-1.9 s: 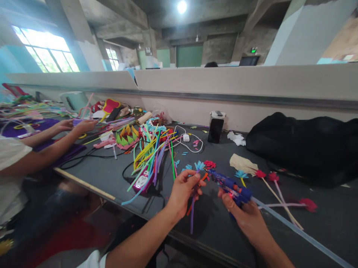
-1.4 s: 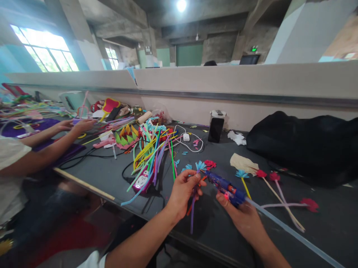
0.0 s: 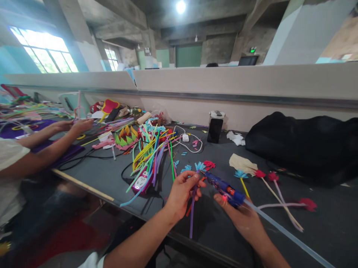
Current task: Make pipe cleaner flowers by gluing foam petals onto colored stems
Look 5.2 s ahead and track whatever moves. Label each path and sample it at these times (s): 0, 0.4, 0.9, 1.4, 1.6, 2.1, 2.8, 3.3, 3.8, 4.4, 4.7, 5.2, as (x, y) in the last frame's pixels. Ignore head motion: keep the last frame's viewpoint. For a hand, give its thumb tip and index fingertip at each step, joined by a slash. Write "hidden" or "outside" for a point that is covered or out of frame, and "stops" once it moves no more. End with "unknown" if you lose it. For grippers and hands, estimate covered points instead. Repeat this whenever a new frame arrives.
blue hot glue gun: (228, 191) (226, 193) (224, 196) (213, 201) (213, 204) stops
left hand: (200, 174)/(198, 179) (200, 175)/(199, 179) (196, 172)/(196, 175) (194, 170)/(195, 173) (198, 173)/(198, 176) (200, 174)/(200, 177) (199, 175)/(199, 178) (201, 177)/(201, 180) (203, 178)/(204, 183) (205, 181)/(204, 184) (206, 182)/(205, 186) (207, 183)/(206, 187)
right hand: (216, 197)/(217, 199) (216, 198)/(217, 199) (217, 199)/(222, 203) (223, 208)/(218, 193) (236, 191)/(227, 177) (225, 186)/(224, 171) (217, 179)/(216, 176) (219, 184)/(215, 181) (220, 181)/(214, 176) (218, 182)/(218, 172) stops

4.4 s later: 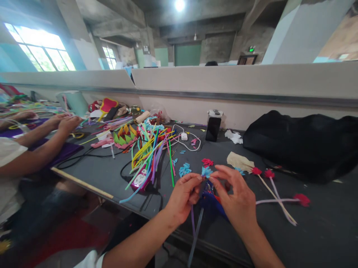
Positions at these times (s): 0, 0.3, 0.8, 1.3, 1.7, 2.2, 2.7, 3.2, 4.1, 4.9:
purple pipe cleaner stem with blue flower: (194, 200) (193, 201) (194, 200) (194, 200) (194, 200) (190, 203) (177, 189) (174, 184) (172, 187) (182, 188)
left hand: (202, 178)/(201, 181) (203, 178)/(202, 182) (204, 180)/(203, 183) (204, 181)/(204, 184) (204, 180)/(204, 183) (200, 175)/(203, 181) (185, 163)/(188, 167) (182, 160)/(184, 163) (179, 160)/(182, 164) (187, 164)/(188, 168)
right hand: (214, 178)/(215, 169) (213, 178)/(217, 168) (212, 178)/(216, 169) (212, 178)/(217, 172) (211, 178)/(216, 172) (220, 178)/(219, 175) (211, 181)/(209, 181) (195, 172)/(193, 170) (196, 175)/(194, 171) (200, 177)/(200, 179)

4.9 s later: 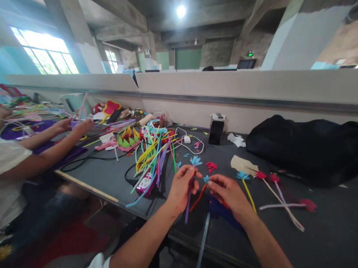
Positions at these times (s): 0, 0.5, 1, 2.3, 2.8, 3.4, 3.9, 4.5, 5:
purple pipe cleaner stem with blue flower: (190, 191) (195, 196) (197, 196) (198, 197) (198, 199) (198, 202) stops
left hand: (195, 167)/(195, 171) (203, 171)/(202, 175) (203, 174)/(203, 176) (207, 176)/(201, 179) (203, 173)/(205, 178) (207, 178)/(209, 183) (213, 180)/(210, 188) (211, 183)/(211, 190) (212, 185)/(213, 191)
right hand: (207, 181)/(207, 183) (205, 184)/(204, 187) (206, 184)/(205, 188) (212, 181)/(211, 180) (222, 178)/(221, 179) (223, 182)/(218, 175) (222, 182)/(220, 174) stops

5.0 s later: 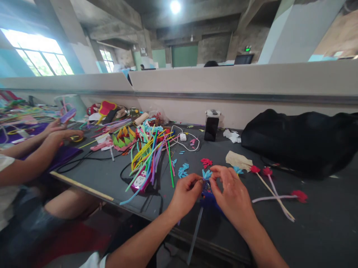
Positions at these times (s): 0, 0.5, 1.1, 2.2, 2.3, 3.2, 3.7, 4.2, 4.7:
blue hot glue gun: (209, 199) (209, 199) (209, 199) (209, 199) (209, 199) (209, 199) (209, 199) (212, 197) (229, 178)
purple pipe cleaner stem with blue flower: (191, 198) (190, 197) (190, 197) (183, 196) (182, 194) (178, 188) (178, 189) (180, 191) (180, 191)
small blue foam petal: hidden hidden hidden (195, 190) (195, 189) (189, 185) (192, 189) (194, 188) (199, 182)
left hand: (203, 181)/(204, 187) (203, 179)/(204, 185) (204, 178)/(205, 185) (193, 171)/(194, 175) (190, 170)/(193, 175) (186, 166)/(188, 171) stops
right hand: (214, 179)/(211, 172) (213, 177)/(214, 167) (211, 179)/(208, 176) (215, 187)/(214, 187) (215, 194)/(215, 191) (197, 184)/(197, 188) (213, 194)/(212, 187) (220, 203)/(219, 200) (234, 186)/(223, 182)

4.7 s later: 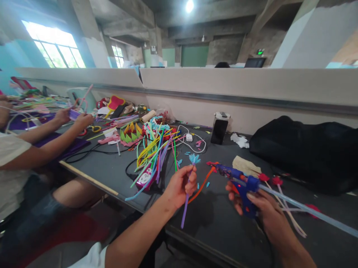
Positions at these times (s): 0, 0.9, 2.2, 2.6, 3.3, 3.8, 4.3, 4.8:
blue hot glue gun: (242, 185) (227, 189) (220, 189) (221, 188) (234, 193) (233, 202) (231, 208) (231, 208)
right hand: (245, 193)/(232, 188) (233, 200)/(223, 195) (228, 200)/(220, 195) (229, 200)/(222, 197) (239, 206)/(229, 190) (240, 211)/(235, 200) (224, 188)/(219, 187) (210, 184)/(208, 186)

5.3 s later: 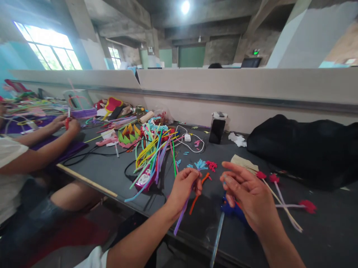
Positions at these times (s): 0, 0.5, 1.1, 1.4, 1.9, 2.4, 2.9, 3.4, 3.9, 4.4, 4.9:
purple pipe cleaner stem with blue flower: (187, 199) (194, 205) (193, 208) (194, 209) (194, 209) (194, 209) (194, 210) (194, 209) (200, 197) (194, 198) (185, 189)
small blue foam petal: (209, 180) (211, 178) (210, 176) (210, 176) (210, 177) (211, 177) (211, 178) (212, 177) (210, 172) (205, 170) (193, 163)
left hand: (201, 171)/(201, 178) (208, 177)/(207, 184) (209, 179)/(208, 187) (209, 180)/(209, 187) (209, 180)/(209, 186) (210, 180)/(210, 187) (212, 182)/(211, 188) (212, 181)/(211, 187) (209, 178)/(210, 184) (204, 175)/(207, 183) (192, 169)/(194, 175)
right hand: (225, 178)/(223, 170) (217, 179)/(215, 178) (215, 178)/(213, 177) (216, 178)/(214, 177) (216, 178)/(215, 177) (216, 178)/(215, 177) (217, 178)/(216, 178) (219, 177)/(216, 174) (234, 178)/(230, 172) (222, 179)/(218, 177) (213, 180)/(211, 180)

